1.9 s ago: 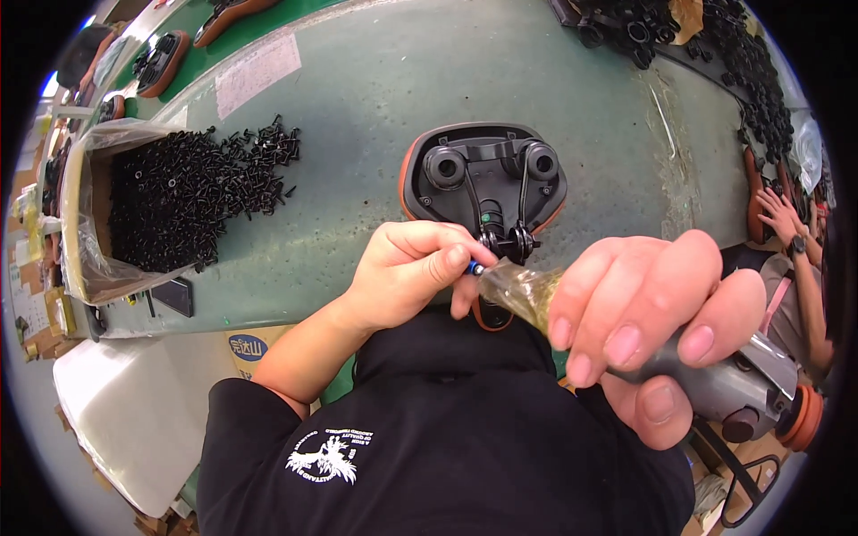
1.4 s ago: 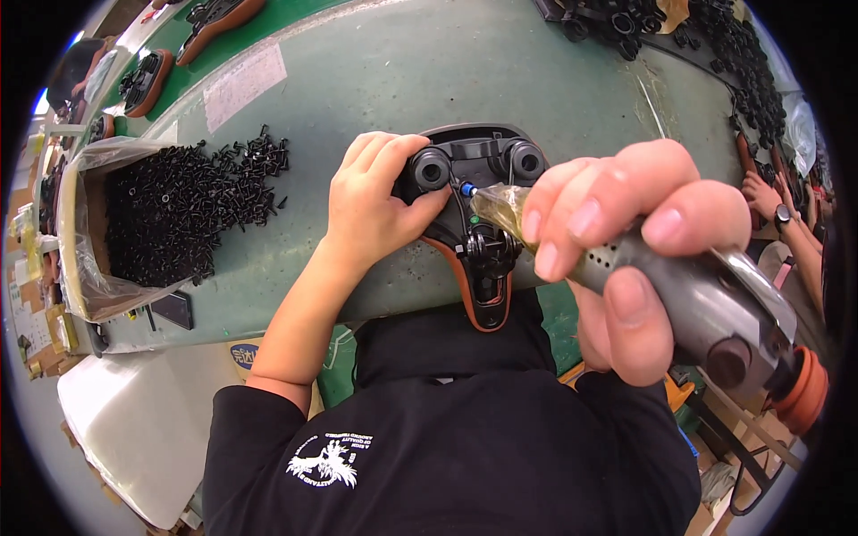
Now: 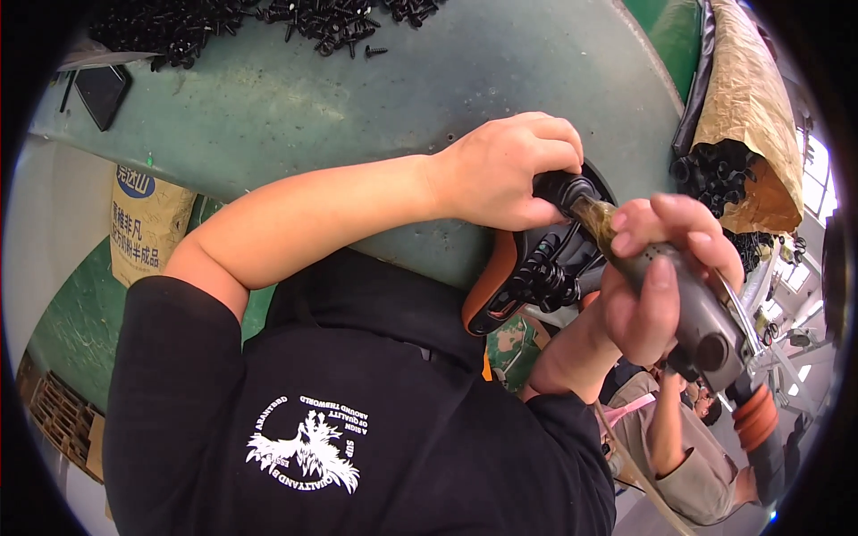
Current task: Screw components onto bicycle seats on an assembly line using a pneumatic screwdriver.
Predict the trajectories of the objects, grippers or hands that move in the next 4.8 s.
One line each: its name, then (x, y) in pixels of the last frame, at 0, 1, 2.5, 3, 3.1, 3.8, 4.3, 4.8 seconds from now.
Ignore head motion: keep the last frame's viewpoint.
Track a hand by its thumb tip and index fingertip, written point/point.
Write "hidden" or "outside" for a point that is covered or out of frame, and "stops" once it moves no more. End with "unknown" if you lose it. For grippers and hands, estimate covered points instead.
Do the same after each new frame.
pneumatic screwdriver: (684, 301) (661, 447) (649, 402) (668, 401) (670, 415) (618, 333) (575, 313) (642, 442)
brown and black bicycle seat: (539, 248) (612, 273) (519, 285) (520, 288) (532, 284) hidden hidden hidden
brown and black bicycle seat: hidden (674, 330) (674, 330) (674, 330) (674, 330) (636, 283) (502, 226) (491, 217)
left hand: (553, 211)/(570, 176) (580, 313)/(584, 312) (535, 259)/(566, 240) (540, 259)/(572, 241) (541, 252)/(579, 241) (393, 22)/(390, 0) (406, 36)/(401, 32) (469, 345)/(502, 335)
right hand: (659, 262)/(718, 237) (644, 485)/(677, 479) (618, 379)/(656, 376) (645, 381)/(684, 368) (657, 407)/(695, 396) (610, 317)/(620, 310) (535, 340)/(543, 321) (634, 488)/(673, 463)

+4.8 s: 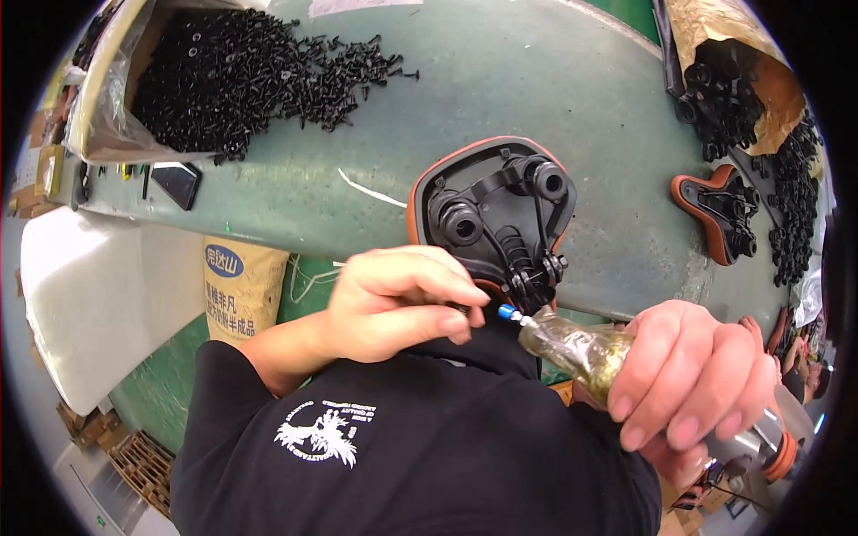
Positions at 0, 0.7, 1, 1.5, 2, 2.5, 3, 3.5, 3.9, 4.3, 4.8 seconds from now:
pneumatic screwdriver: (664, 391) (657, 402) (659, 390) (662, 375) (692, 377) (689, 363) (667, 338) (553, 275) (513, 265) (513, 205) (663, 345)
brown and black bicycle seat: (493, 214) (493, 214) (493, 214) (493, 214) (524, 209) (523, 207) (519, 209) (530, 223) (528, 226) (529, 231) (523, 212)
thin white strip: (371, 192) (371, 192) (383, 212) hidden hidden hidden hidden hidden hidden hidden hidden
small black screw: (485, 306) (536, 296) (529, 303) (526, 278) (587, 260) (575, 247) (524, 218) hidden hidden hidden hidden
left hand: (455, 317)/(478, 298) (392, 215)/(386, 177) (365, 218)/(360, 214) (358, 264)/(330, 205) (509, 201)/(493, 152) (505, 191)/(489, 155) (486, 192)/(480, 152) (484, 196)/(477, 156) (487, 196)/(478, 156) (488, 198)/(476, 158) (349, 139)/(344, 120)
right hand: (665, 462)/(721, 417) (643, 476)/(693, 450) (658, 453)/(700, 425) (671, 436)/(720, 406) (693, 429)/(736, 405) (689, 420)/(736, 394) (670, 375)/(730, 339) (584, 295)/(602, 228) (526, 282)/(538, 223) (471, 180)/(500, 126) (672, 388)/(724, 340)

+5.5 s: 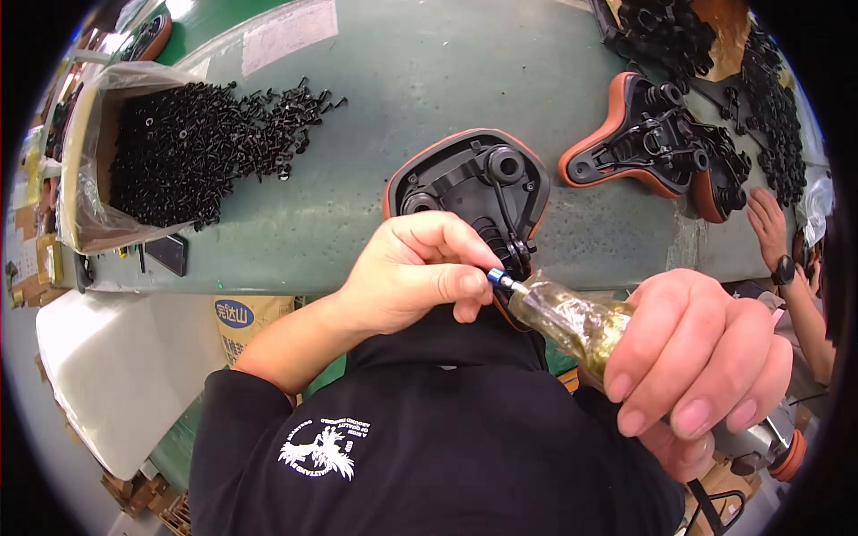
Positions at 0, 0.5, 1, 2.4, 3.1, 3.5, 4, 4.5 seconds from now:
pneumatic screwdriver: (664, 373) (690, 369) (699, 298) (674, 235) (590, 261) (684, 335) (653, 380) (670, 361)
brown and black bicycle seat: (472, 201) (472, 201) (479, 235) outside outside hidden hidden hidden
brown and black bicycle seat: (637, 138) (637, 138) (637, 138) (652, 141) (492, 203) (489, 209) (489, 209) (497, 204)
small black screw: (484, 272) (499, 257) (560, 190) hidden hidden hidden hidden hidden
small black screw: hidden hidden hidden hidden (321, 104) (344, 100) (455, 258) (515, 222)
left hand: (474, 278)/(489, 256) (503, 270)/(514, 238) (479, 201)/(498, 167) (332, 57)/(323, 46) (319, 111)/(311, 107) (347, 103)/(341, 98) (444, 262)/(466, 247) (441, 202)/(428, 127)
right hand: (659, 458)/(729, 430) (666, 419)/(723, 386) (663, 294)/(724, 241) (657, 212)/(663, 198) (561, 305)/(558, 280) (667, 353)/(689, 291) (654, 457)/(726, 384) (653, 424)/(738, 355)

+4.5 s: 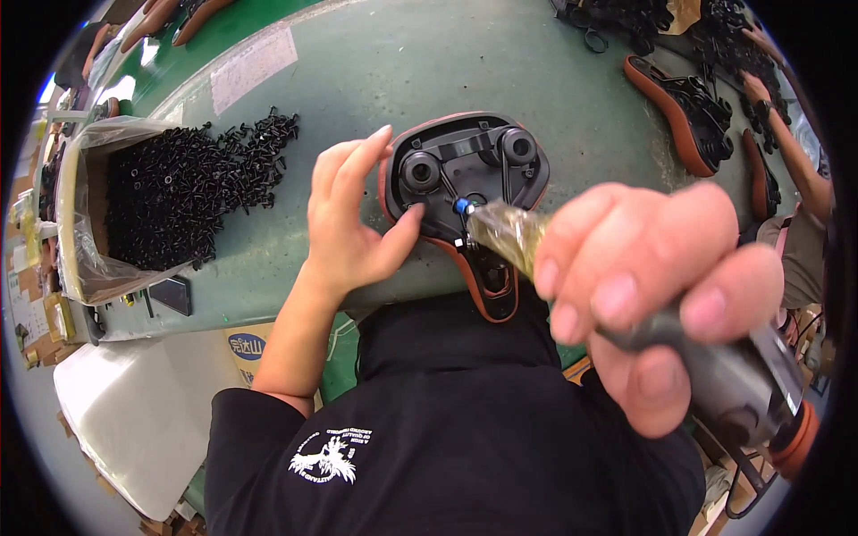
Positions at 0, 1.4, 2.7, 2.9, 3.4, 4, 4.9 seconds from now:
pneumatic screwdriver: (657, 322) (413, 239) (726, 298) (740, 288) (738, 237) (661, 169) (710, 198)
brown and black bicycle seat: (466, 194) (460, 208) (481, 183) (481, 183) (471, 203) (479, 219) (482, 215)
small black screw: hidden hidden (498, 253) (506, 251) (631, 135) hidden hidden
left hand: (416, 204)/(388, 132) (439, 211)/(407, 176) (504, 275)/(518, 240) (512, 275)/(528, 245) (464, 174)/(476, 122) (483, 185)/(482, 151) (475, 176)/(494, 138)
right hand: (652, 398)/(738, 299) (425, 250)/(366, 175) (719, 386)/(781, 316) (730, 347)/(776, 276) (718, 255)/(774, 193) (579, 150)/(606, 94) (698, 176)/(700, 136)

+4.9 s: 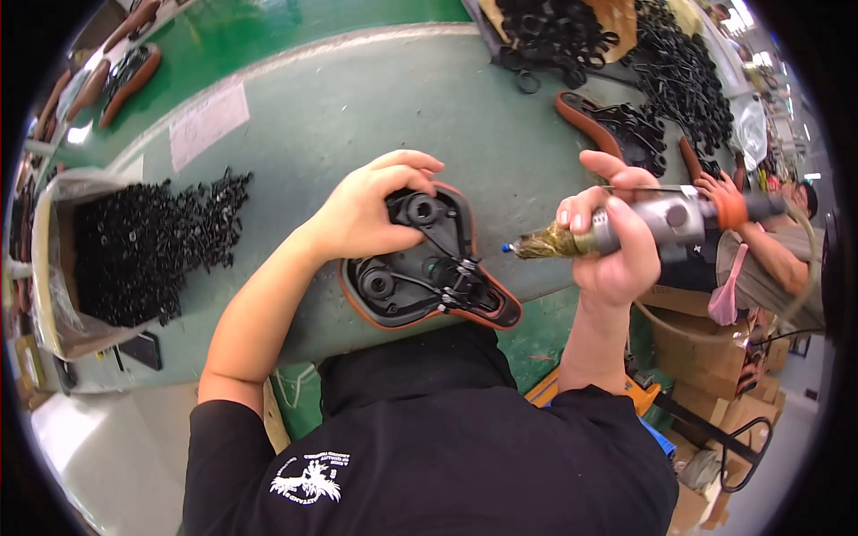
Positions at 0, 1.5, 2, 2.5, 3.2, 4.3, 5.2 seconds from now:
pneumatic screwdriver: (630, 228) (568, 241) (557, 253) (595, 329) (522, 360) (462, 273) (329, 255)
brown and black bicycle seat: (617, 131) (617, 131) (617, 131) (617, 131) (617, 131) (406, 240) (391, 254)
small black screw: hidden hidden hidden (255, 238) (378, 323) (321, 237) hidden
right hand: (618, 209)/(618, 172) (519, 239)/(533, 208) (511, 251)/(524, 222) (608, 348)/(650, 298) (543, 422)/(594, 363) (502, 285)/(475, 168) (326, 242)/(310, 206)

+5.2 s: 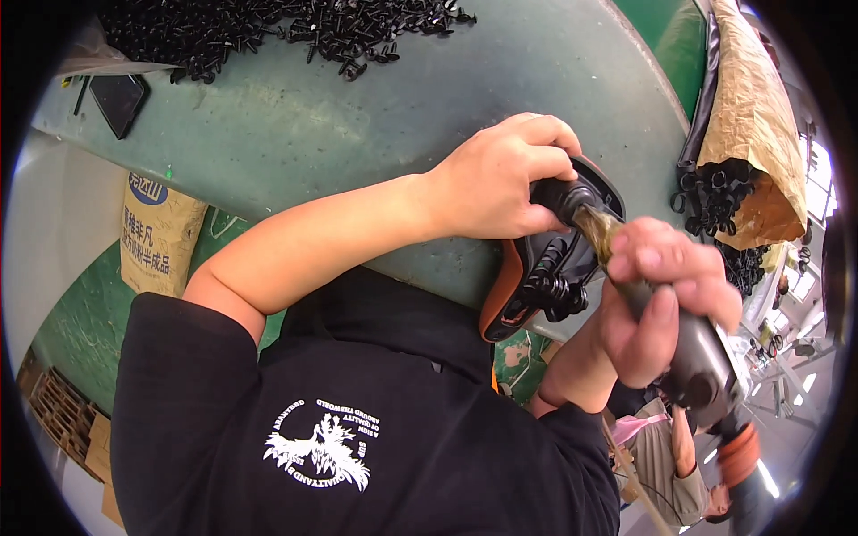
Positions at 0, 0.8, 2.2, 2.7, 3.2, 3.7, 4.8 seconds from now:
pneumatic screwdriver: (664, 322) (672, 425) (699, 433) (665, 409) (674, 378) (663, 363) (634, 397)
brown and black bicycle seat: (550, 252) (624, 318) (575, 293) (544, 306) (533, 303) outside hidden
small black screw: hidden (451, 29) (708, 386) hidden hidden hidden hidden
left hand: (553, 214)/(567, 180) (445, 34)/(447, 23) (561, 242)/(597, 226) (549, 272)/(580, 255) (555, 271)/(578, 251) outside (487, 205)/(493, 192)
right hand: (665, 305)/(698, 284) (656, 439)/(691, 424) (679, 439)/(724, 429) (640, 389)/(684, 382) (650, 351)/(682, 338) (669, 348)/(678, 342) (599, 402)/(620, 373)

